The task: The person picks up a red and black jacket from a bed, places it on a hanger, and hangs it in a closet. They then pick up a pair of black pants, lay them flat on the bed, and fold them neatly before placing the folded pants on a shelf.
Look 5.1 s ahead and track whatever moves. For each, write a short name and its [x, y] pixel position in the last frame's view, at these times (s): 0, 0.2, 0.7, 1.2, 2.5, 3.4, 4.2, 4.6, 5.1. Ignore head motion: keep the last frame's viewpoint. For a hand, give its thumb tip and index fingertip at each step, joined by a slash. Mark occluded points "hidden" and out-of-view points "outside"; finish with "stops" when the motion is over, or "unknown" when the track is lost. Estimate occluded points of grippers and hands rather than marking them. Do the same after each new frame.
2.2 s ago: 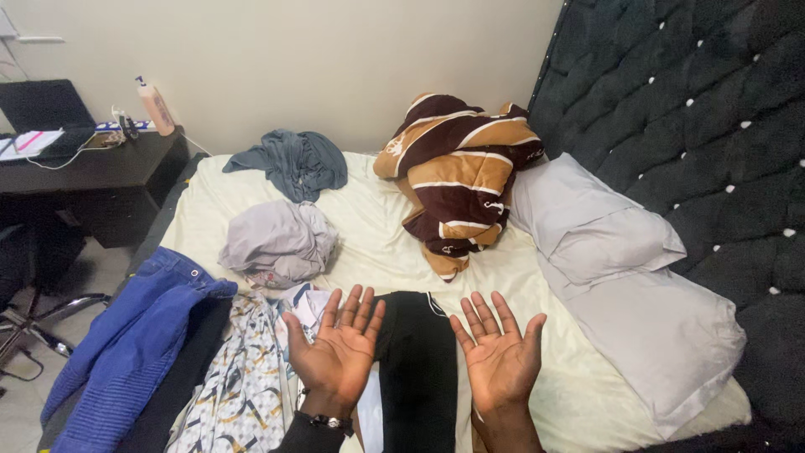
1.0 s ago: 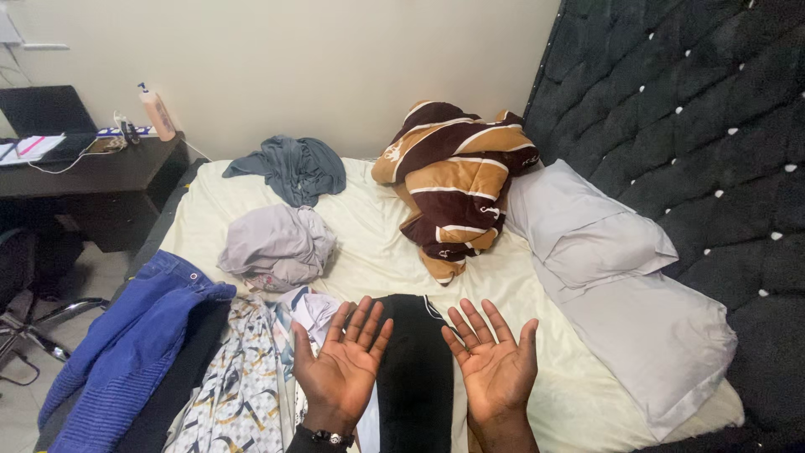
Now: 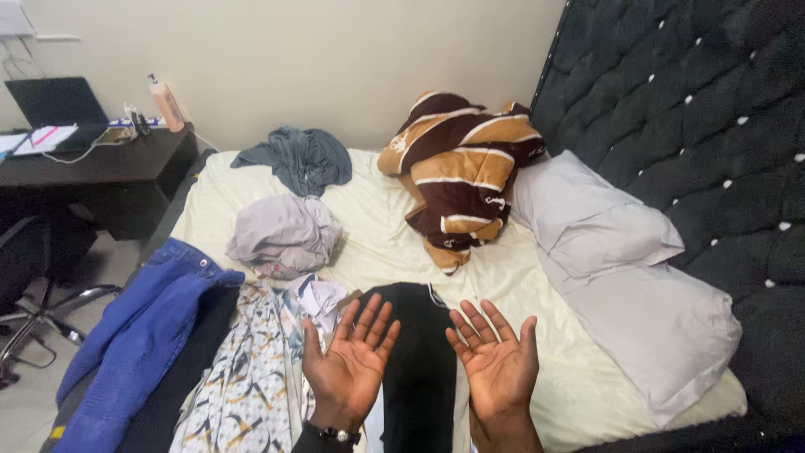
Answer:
black T-shirt with white trim: [419, 367] [419, 367] [419, 367] [419, 367] [419, 367] [419, 367] [395, 355] [399, 341] [368, 285]
left hand: [303, 319]/[358, 300] [306, 318]/[358, 301] [344, 317]/[379, 313] [322, 356]/[358, 342] [342, 355]/[381, 349] [327, 366]/[365, 360] [311, 386]/[344, 393] [341, 374]/[360, 389] [394, 286]/[407, 284]
right hand: [535, 318]/[482, 304] [541, 327]/[495, 319] [532, 332]/[507, 333] [506, 353]/[481, 355] [506, 362]/[485, 363] [476, 360]/[455, 363] [422, 358]/[449, 361] [437, 334]/[443, 338] [480, 350]/[472, 342]

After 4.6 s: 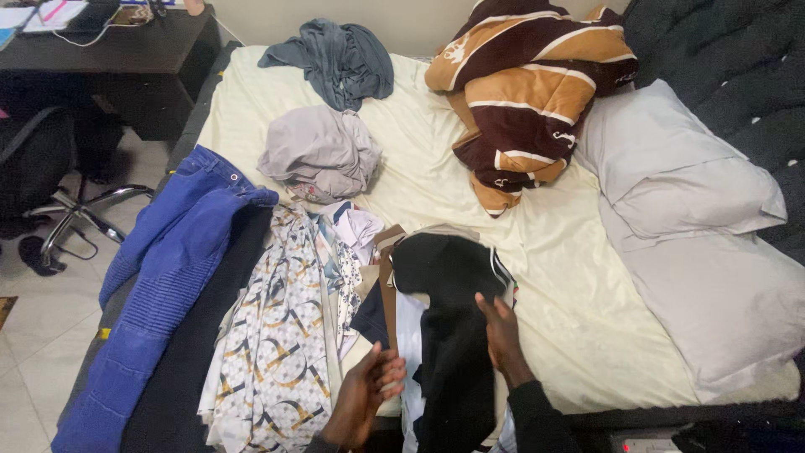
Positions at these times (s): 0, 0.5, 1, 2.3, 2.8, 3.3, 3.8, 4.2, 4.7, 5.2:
black T-shirt with white trim: [455, 333] [453, 327] hidden outside hidden outside [618, 244] [576, 245] [570, 222] [540, 176]
stack of shirts with beige top: [406, 325] [406, 325] [406, 325] [406, 325] [406, 325] [406, 325] [474, 310] [471, 309] [454, 282] [360, 286]
left hand: [376, 346]/[395, 357] [442, 258]/[457, 254] [498, 288]/[492, 214] [411, 244]/[417, 237] [532, 269]/[581, 245] [419, 340]/[378, 337] [465, 362]/[429, 370] [471, 363]/[461, 367] [431, 299]/[425, 289] [317, 332]/[307, 332]
right hand: [479, 297]/[482, 298] [556, 348]/[537, 329] [500, 226]/[489, 214] [453, 295]/[445, 213] [559, 259]/[538, 232] [684, 256]/[694, 237] [655, 327]/[673, 278] [632, 314]/[639, 285] [627, 276]/[639, 248] [597, 231]/[613, 207]

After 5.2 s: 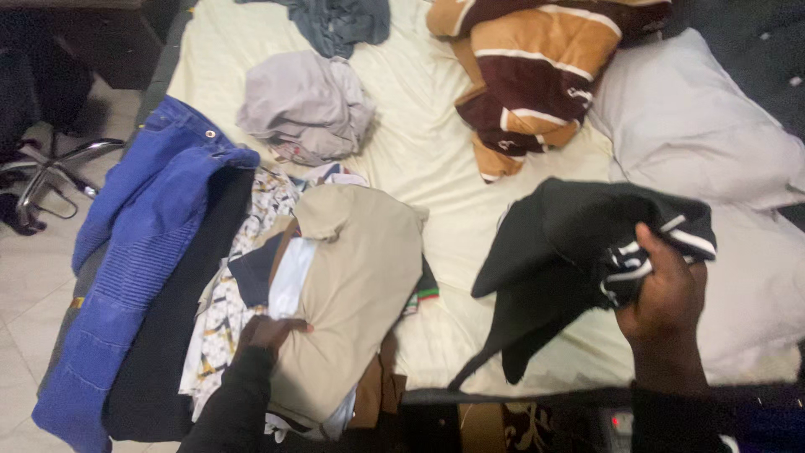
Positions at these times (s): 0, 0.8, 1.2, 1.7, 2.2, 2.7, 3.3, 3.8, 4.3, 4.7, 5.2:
black T-shirt with white trim: [572, 258] [593, 235] [665, 254] [649, 259] [680, 242] [686, 161] [508, 276] [506, 271] [516, 300] [506, 301] [516, 296]
stack of shirts with beige top: [342, 296] [391, 279] [332, 287] stops
left hand: [302, 327]/[292, 325] [346, 304]/[329, 299] [427, 364]/[431, 334] [588, 319]/[561, 265] [611, 161]/[609, 165] [373, 88]/[394, 81] [443, 356]/[446, 339] [466, 365]/[463, 356] [503, 350]/[496, 338] [552, 313]/[550, 313] [578, 338]/[592, 353]
right hand: [621, 253]/[644, 223] [680, 201]/[678, 181] [763, 208]/[760, 196] [722, 229]/[709, 211] outside/[767, 170] outside [606, 364]/[600, 347] [556, 377]/[555, 376] [561, 344]/[562, 332] [621, 378]/[637, 376] [617, 370]/[622, 360]

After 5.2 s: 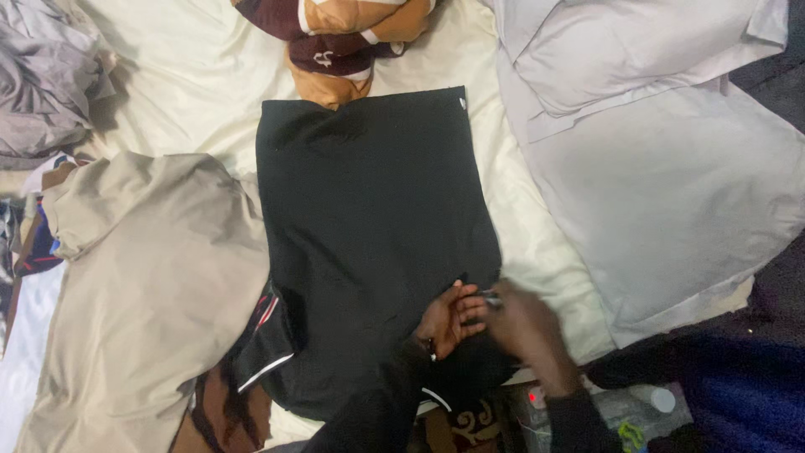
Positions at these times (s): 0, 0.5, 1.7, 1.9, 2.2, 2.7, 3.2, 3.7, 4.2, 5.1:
black T-shirt with white trim: [375, 252] [370, 264] [360, 258] [357, 248] [357, 248] [346, 241] [359, 237] [357, 233] [358, 233] [356, 226]
left hand: [454, 279]/[474, 291] [446, 319]/[449, 320] [356, 166]/[350, 170] [358, 145]/[347, 153] [351, 142]/[351, 143] [410, 201]/[406, 178] [391, 142]/[380, 109] [383, 100]/[379, 96] [376, 84]/[370, 79] [422, 211]/[405, 177]
right hand: [479, 313]/[490, 299] [485, 274]/[474, 271] [417, 351]/[424, 322] [413, 344]/[421, 314] [407, 322]/[404, 312] [412, 304]/[411, 283] [398, 304]/[417, 272] [394, 308]/[413, 272] [397, 313]/[416, 279] [391, 322]/[412, 288]

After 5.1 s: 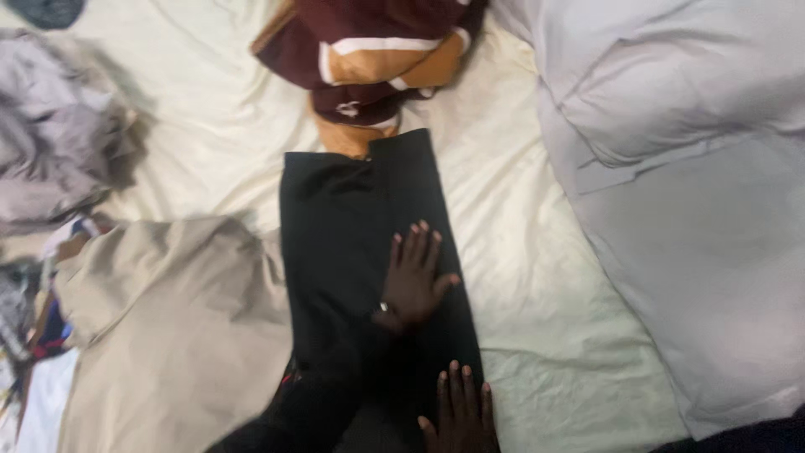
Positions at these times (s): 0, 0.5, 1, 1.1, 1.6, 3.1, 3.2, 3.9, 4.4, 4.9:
black T-shirt with white trim: [377, 296] [379, 310] [374, 300] [375, 297] [392, 291] [391, 283] [401, 282] [412, 285] [410, 290] [402, 282]
left hand: [456, 277]/[436, 234] [349, 312]/[344, 298] [286, 360]/[289, 357] [296, 364]/[297, 364] [318, 376]/[310, 377] [275, 170]/[272, 174] [293, 162]/[284, 165] [380, 250]/[362, 221] [420, 335]/[403, 297] [425, 440]/[411, 385]
right hand: [420, 416]/[445, 374] [371, 397]/[377, 384] [325, 366]/[341, 348] [335, 350]/[345, 334] [346, 356]/[357, 326] [409, 421]/[427, 407] [415, 421]/[432, 407] [449, 428]/[463, 416] [442, 384]/[444, 366] [438, 425]/[436, 375]

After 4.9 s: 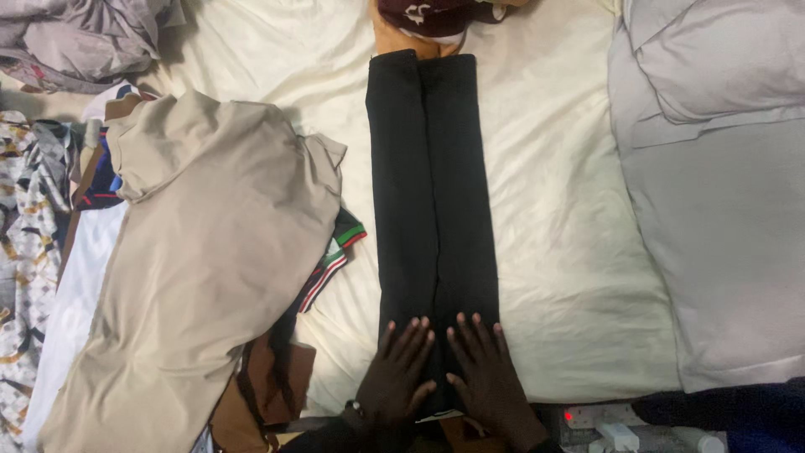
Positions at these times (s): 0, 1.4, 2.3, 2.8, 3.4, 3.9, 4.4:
black T-shirt with white trim: [435, 233] [429, 224] [438, 214] [425, 175] [424, 217] [423, 221] [423, 232]
left hand: [435, 386]/[429, 334] [398, 286]/[390, 267] [365, 297]/[384, 258] [367, 236]/[369, 216] [375, 265]/[372, 271] [428, 283]/[410, 241] [419, 335]/[405, 265]
right hand: [448, 375]/[454, 329] [485, 270]/[488, 267] [521, 291]/[500, 262] [502, 235]/[495, 223] [491, 260]/[496, 273] [438, 279]/[444, 240] [447, 306]/[469, 251]

